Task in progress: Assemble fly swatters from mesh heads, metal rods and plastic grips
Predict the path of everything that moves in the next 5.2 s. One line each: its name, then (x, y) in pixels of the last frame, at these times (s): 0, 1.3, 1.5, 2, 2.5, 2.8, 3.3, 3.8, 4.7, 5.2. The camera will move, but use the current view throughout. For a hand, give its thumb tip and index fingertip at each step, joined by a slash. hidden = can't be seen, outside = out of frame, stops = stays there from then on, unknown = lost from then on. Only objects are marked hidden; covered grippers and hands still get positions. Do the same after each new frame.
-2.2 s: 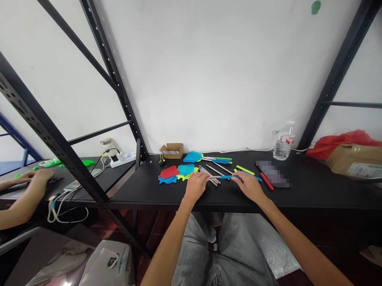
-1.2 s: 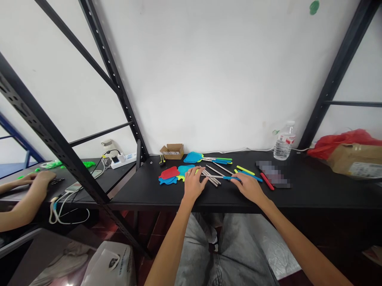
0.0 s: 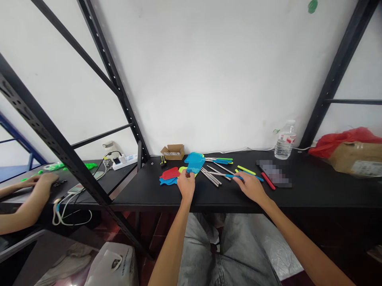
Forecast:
blue mesh swatter head: (195, 164) (190, 166) (190, 166) (189, 166) (188, 168) stops
metal rod with blue grip: (226, 176) (222, 178) (222, 178) (224, 177) (224, 177) (225, 178) (221, 176) (221, 176) stops
left hand: (191, 173)/(192, 173) (196, 172)/(197, 177) (196, 172)/(198, 178) (196, 173)/(198, 177) (197, 175)/(198, 179) (198, 176)/(198, 184) (194, 172)/(196, 176) (196, 174)/(199, 178) (193, 171)/(196, 176) (196, 173)/(199, 179)
right hand: (235, 178)/(234, 177) (234, 179)/(232, 179) (234, 179)/(232, 179) (235, 178)/(234, 179) (235, 179)/(233, 180) (236, 179)/(235, 185) (234, 180)/(234, 176) (235, 179)/(234, 179) (236, 178)/(235, 177) (238, 176)/(238, 184)

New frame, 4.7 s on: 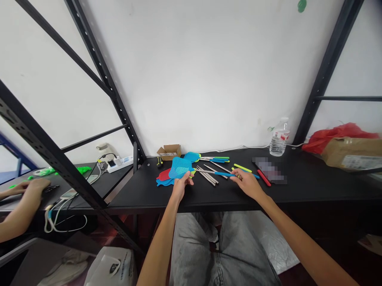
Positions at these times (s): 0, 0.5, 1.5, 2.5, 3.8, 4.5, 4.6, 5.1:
blue mesh swatter head: (181, 168) (183, 169) (186, 169) (182, 167) (185, 154) (187, 158) stops
metal rod with blue grip: (214, 172) (215, 174) (217, 178) (214, 174) (211, 159) (207, 159) stops
left hand: (189, 172)/(193, 176) (192, 173)/(196, 179) (195, 175)/(199, 183) (191, 172)/(196, 181) (197, 174)/(201, 181) stops
right hand: (232, 177)/(232, 175) (234, 174)/(234, 183) (230, 178)/(231, 186) (231, 177)/(229, 179) (224, 163)/(224, 163) (222, 159)/(223, 156) (223, 159)/(223, 154) (224, 162)/(225, 163)

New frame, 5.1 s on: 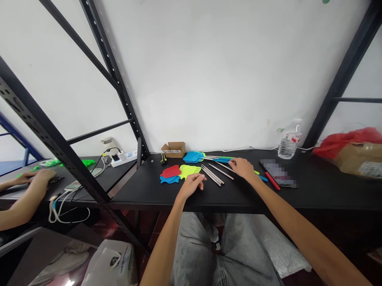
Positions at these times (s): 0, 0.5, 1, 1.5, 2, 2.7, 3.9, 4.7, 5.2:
silver metal rod: (224, 166) (219, 170) (221, 171) (223, 161) (228, 163) (228, 155) (232, 175) (238, 176) (229, 174)
yellow plastic grip: (255, 177) (255, 177) (255, 177) (244, 178) (233, 180) (233, 172) (218, 179) (218, 181) (216, 177)
left hand: (204, 175)/(206, 181) (204, 175)/(207, 181) (204, 175)/(206, 181) (204, 176)/(207, 182) (204, 176)/(207, 182) (206, 176)/(207, 181) (208, 182)/(208, 183) (208, 182)/(208, 179) (204, 178)/(203, 176)
right hand: (230, 162)/(231, 163) (222, 174)/(221, 171) (225, 172)/(223, 171) (227, 164)/(226, 164) (230, 171)/(235, 173) (228, 164)/(226, 168) (230, 170)/(224, 173) (231, 175)/(228, 177) (235, 173)/(230, 173)

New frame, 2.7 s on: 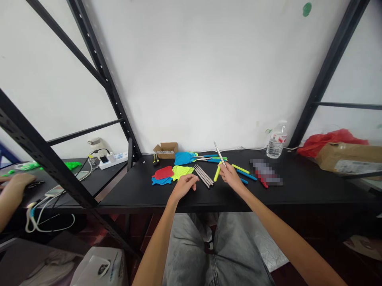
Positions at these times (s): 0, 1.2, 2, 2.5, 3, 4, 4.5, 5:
silver metal rod: (220, 156) (224, 175) (229, 176) (221, 175) (223, 173) (217, 174) (218, 176) (218, 177)
yellow plastic grip: (217, 172) (201, 179) (201, 179) (198, 176) stops
left hand: (198, 177)/(200, 182) (201, 182)/(201, 184) (200, 183)/(200, 180) (197, 179)/(196, 176) (195, 175)/(196, 186) (196, 177)/(194, 176) (193, 174)/(194, 185) (193, 174)/(192, 188)
right hand: (220, 164)/(219, 168) (222, 170)/(216, 174) (223, 175)/(220, 177) (227, 173)/(222, 173) (224, 173)/(218, 175) (225, 173)/(222, 173) (223, 174)/(221, 180) (222, 177)/(220, 179)

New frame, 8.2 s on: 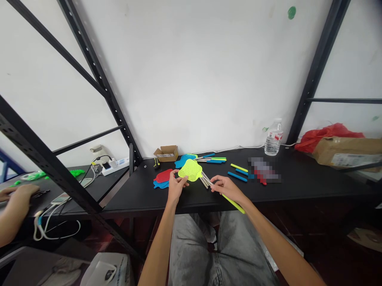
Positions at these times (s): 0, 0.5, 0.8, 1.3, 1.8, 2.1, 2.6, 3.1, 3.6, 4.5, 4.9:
yellow mesh swatter head: (190, 170) (191, 170) (191, 170) (192, 170) (192, 171) (192, 171) (192, 171) (175, 169) stops
silver metal rod: (213, 185) (213, 185) (213, 185) (213, 186) (213, 186) (214, 186) (213, 186) (198, 177) (198, 174) stops
yellow plastic grip: (234, 203) (234, 205) (234, 204) (235, 204) (235, 205) (236, 205) (236, 204) (216, 183) (217, 179) (215, 176) (215, 176)
left hand: (188, 176)/(180, 172) (189, 176)/(181, 172) (189, 177)/(182, 171) (189, 177)/(182, 171) (189, 179)/(183, 170) (190, 179)/(184, 170) (189, 179)/(183, 170) (174, 176)/(165, 171) (175, 175)/(166, 171) stops
right hand: (212, 186)/(211, 183) (211, 187)/(211, 184) (212, 188)/(211, 185) (212, 188)/(211, 186) (212, 187)/(211, 186) (212, 187)/(211, 187) (211, 186)/(209, 187) (213, 184)/(209, 179) (217, 180)/(215, 181) (218, 177)/(217, 174) (221, 173)/(220, 183)

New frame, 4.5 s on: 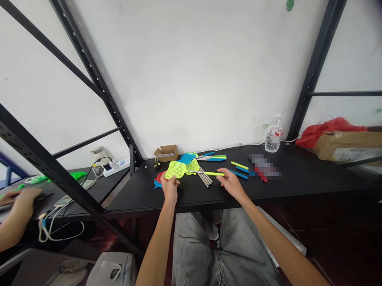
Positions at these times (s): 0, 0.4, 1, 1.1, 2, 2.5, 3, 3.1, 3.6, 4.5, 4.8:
yellow mesh swatter head: (176, 170) (177, 170) (177, 168) (177, 168) (180, 168) (184, 157) (187, 157) stops
silver metal rod: (197, 172) (197, 173) (197, 173) (197, 173) (199, 173) (200, 162) (200, 157) stops
yellow plastic grip: (215, 174) (215, 174) (215, 177) (215, 177) (215, 177) (215, 166) (212, 157) (212, 157) (216, 157) stops
left hand: (176, 175)/(168, 171) (177, 175)/(169, 170) (178, 175)/(170, 170) (178, 176)/(170, 170) (180, 175)/(172, 168) (182, 174)/(173, 166) (194, 183)/(195, 177) (194, 183)/(195, 178) stops
right hand: (218, 175)/(217, 172) (221, 172)/(220, 181) (218, 177)/(219, 183) (218, 178)/(218, 183) (220, 173)/(219, 185) (217, 167)/(216, 169) (214, 158)/(214, 155) (215, 158)/(215, 153) (204, 175)/(207, 174) (200, 176)/(209, 180) (201, 174)/(208, 178)

